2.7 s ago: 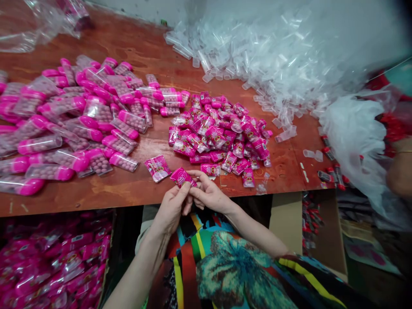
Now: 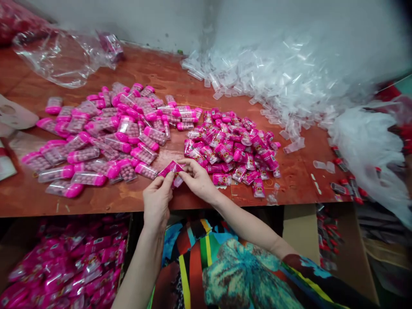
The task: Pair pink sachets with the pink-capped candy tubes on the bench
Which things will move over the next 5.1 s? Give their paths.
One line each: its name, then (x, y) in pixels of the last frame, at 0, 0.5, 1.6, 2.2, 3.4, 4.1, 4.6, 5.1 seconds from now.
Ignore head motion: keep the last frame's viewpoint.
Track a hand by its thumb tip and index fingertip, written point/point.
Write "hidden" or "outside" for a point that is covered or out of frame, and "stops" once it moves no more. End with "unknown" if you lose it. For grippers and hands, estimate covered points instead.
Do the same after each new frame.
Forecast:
pink printed sachet: (171, 170) (169, 163) (176, 175) (188, 181) (191, 181) stops
pink-capped candy tube: hidden hidden (194, 167) (199, 176) (201, 198) (200, 192) (205, 194) (202, 192)
left hand: (179, 170)/(169, 185) (176, 163)/(169, 177) (172, 171)/(164, 185) (191, 179)/(184, 197) (191, 180)/(187, 199) (195, 179)/(190, 198) (205, 187)/(195, 202) (205, 187)/(197, 198)
right hand: (176, 172)/(173, 164) (175, 165)/(164, 160) (184, 174)/(188, 173) (191, 183)/(189, 168) (197, 192)/(192, 181) (193, 197)/(193, 179) stops

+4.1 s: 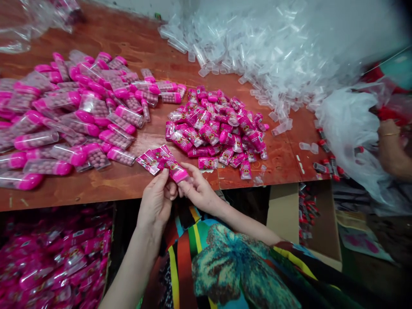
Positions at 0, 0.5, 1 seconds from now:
left hand: (174, 164)/(171, 185) (185, 172)/(177, 189) (186, 172)/(179, 184)

